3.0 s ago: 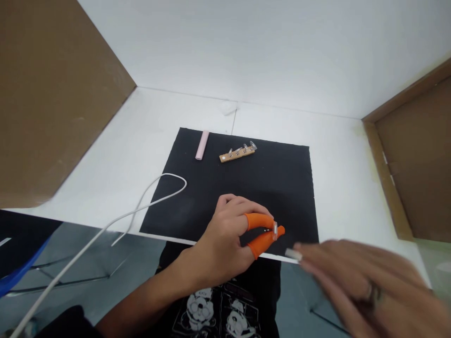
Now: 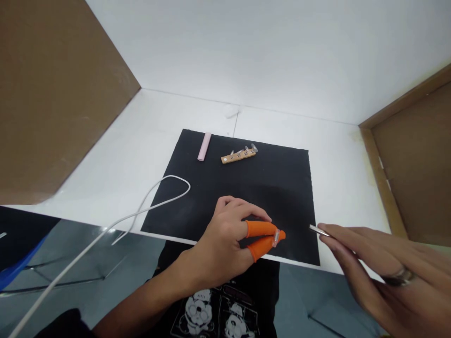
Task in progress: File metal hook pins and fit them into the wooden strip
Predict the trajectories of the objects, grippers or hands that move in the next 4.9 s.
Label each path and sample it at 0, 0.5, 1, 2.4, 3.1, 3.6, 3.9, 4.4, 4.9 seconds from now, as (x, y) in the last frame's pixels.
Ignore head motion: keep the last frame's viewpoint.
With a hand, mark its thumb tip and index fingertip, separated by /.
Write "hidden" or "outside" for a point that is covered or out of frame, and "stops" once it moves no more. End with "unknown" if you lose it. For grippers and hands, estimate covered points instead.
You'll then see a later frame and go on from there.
small flat metal file: (318, 230) (309, 239) (296, 250) (282, 289) (287, 271) (275, 304) (279, 264) (271, 314) (303, 254)
right hand: (330, 247)/(317, 239) (322, 251)/(309, 245) (323, 268)/(303, 263) (315, 285)/(288, 280) (318, 275)/(299, 280) (311, 283)/(289, 288) (306, 265)/(291, 265) (315, 291)/(289, 293) (323, 263)/(306, 260)

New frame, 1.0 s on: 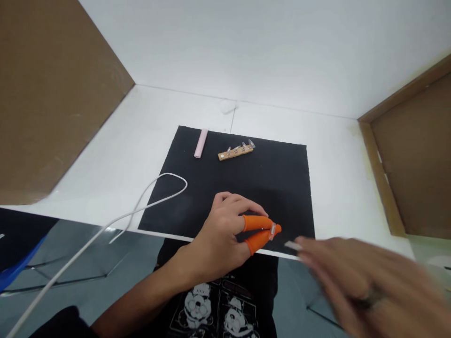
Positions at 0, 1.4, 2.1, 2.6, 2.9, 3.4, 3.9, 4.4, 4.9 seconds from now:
small flat metal file: (293, 246) (278, 285) (284, 267) (271, 301) (276, 260) (268, 311) (300, 249) (324, 219) (292, 251)
right hand: (320, 263)/(300, 258) (312, 281)/(285, 276) (315, 271)/(296, 275) (308, 279)/(286, 284) (303, 260)/(288, 261) (312, 286)/(286, 288) (321, 258)/(303, 256) (330, 235)/(319, 225) (318, 264)/(297, 259)

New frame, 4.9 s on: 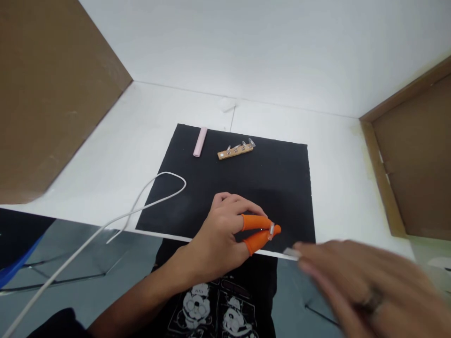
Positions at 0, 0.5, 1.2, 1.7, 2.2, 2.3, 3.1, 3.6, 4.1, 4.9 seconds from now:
small flat metal file: (292, 253) (271, 288) (280, 265) (264, 291) (297, 245) (314, 225) (308, 227) (291, 242) (265, 278) (285, 268)
right hand: (318, 268)/(297, 262) (315, 277)/(286, 278) (310, 267)/(289, 263) (303, 274)/(281, 276) (316, 255)/(299, 252) (320, 237)/(309, 234) (316, 246)/(302, 242) (307, 254)/(294, 254) (302, 266)/(281, 266) unknown

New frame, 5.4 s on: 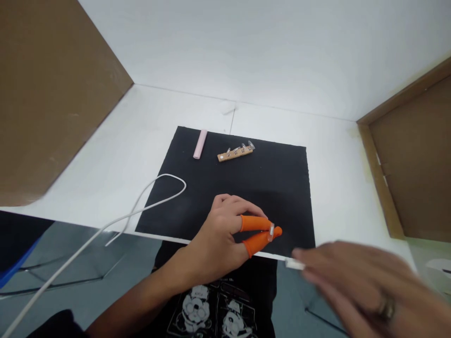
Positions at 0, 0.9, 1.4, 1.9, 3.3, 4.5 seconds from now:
small flat metal file: (295, 265) hidden hidden (284, 261) hidden (292, 234)

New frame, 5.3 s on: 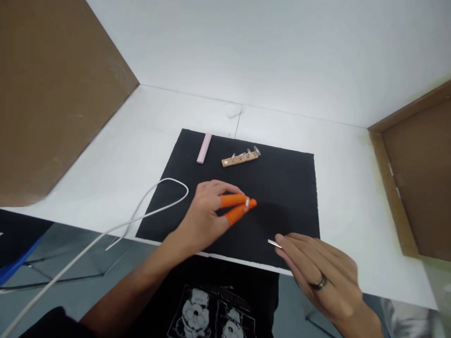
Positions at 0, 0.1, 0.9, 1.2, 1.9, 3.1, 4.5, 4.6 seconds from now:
small metal pin with clear tip: (247, 203) (231, 180) (226, 161) (224, 164) stops
small flat metal file: (274, 243) (271, 242) (265, 230) (263, 228) (284, 204) hidden (279, 169) (279, 169)
pink tube-shaped tool: (204, 148) (204, 148) (204, 148) (204, 148) (204, 148) (209, 153) (261, 199) (264, 201)
left hand: (246, 203)/(246, 202) (232, 182)/(231, 180) (223, 163)/(225, 161) (226, 168)/(225, 161) (221, 170)/(223, 165) (200, 153)/(199, 153) (262, 218)/(257, 214) (270, 222)/(261, 217)
right hand: (282, 247)/(277, 245) (281, 242)/(278, 241) (273, 236)/(266, 226) (270, 235)/(265, 222) (291, 209)/(286, 203) unknown

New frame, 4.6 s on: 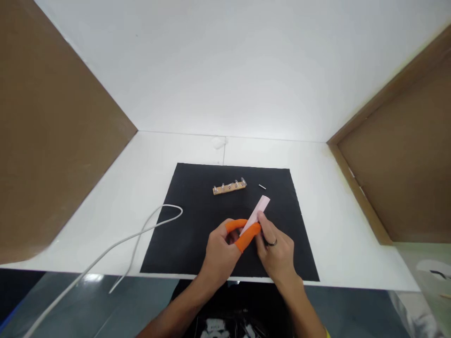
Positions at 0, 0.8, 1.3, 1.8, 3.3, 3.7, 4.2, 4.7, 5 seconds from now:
small metal pin with clear tip: (215, 190) (215, 190) (215, 190) (215, 190) (216, 190) (216, 190) (216, 191) (216, 193) (223, 204)
pink tube-shaped tool: (255, 216) (275, 228) (289, 221) (289, 223) (297, 216) (295, 217) (289, 221) (293, 220) (296, 217)
left hand: (258, 232)/(252, 229) (280, 233)/(282, 254) (261, 231)/(261, 236) (224, 200)/(215, 197) (218, 193)/(215, 187) (215, 194)/(217, 190) (213, 193)/(217, 190) (213, 198)/(218, 196) (226, 204)/(225, 203)
right hand: (254, 229)/(257, 216) (262, 227)/(264, 215) (274, 215)/(272, 204) (276, 218)/(271, 214) (292, 218)/(282, 210) (290, 220)/(282, 211) (282, 221)/(277, 214) (288, 220)/(281, 213) (290, 216)/(284, 211)

